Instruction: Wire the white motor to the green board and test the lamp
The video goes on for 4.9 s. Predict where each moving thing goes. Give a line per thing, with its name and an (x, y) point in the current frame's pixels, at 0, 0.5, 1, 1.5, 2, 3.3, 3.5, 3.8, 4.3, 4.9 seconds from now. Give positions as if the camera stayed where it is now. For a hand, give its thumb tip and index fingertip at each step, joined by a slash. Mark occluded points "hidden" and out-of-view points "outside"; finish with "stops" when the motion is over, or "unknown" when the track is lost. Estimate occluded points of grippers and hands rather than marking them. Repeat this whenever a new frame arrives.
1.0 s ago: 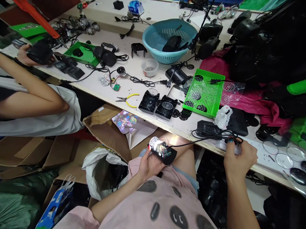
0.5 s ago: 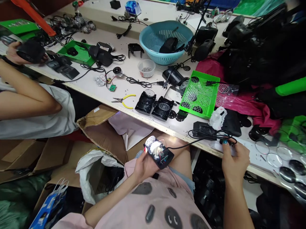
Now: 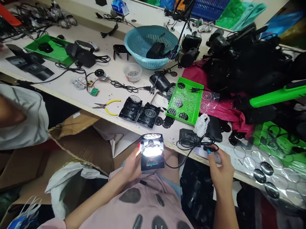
open black lamp housing with motor and patterned disc: (153, 152) (156, 149) (157, 146) (162, 148) (164, 149) (162, 142) (162, 142) (153, 136) (156, 139) (116, 123)
black power cord with plug: (196, 144) (194, 143) (203, 136) (203, 136) (203, 136) (203, 136) (203, 136) (203, 136) (197, 141) (185, 131)
left hand: (142, 143)/(157, 145) (148, 140)/(161, 144) (149, 148)/(158, 136) (151, 155)/(160, 139) unknown
right hand: (209, 153)/(210, 146) (206, 154)/(209, 143) (183, 152)/(182, 152) (171, 151)/(172, 153) (172, 149)/(174, 153) (178, 150)/(175, 144) (170, 150)/(167, 147) (172, 151)/(166, 138) (211, 152)/(211, 148) (193, 158)/(190, 149)

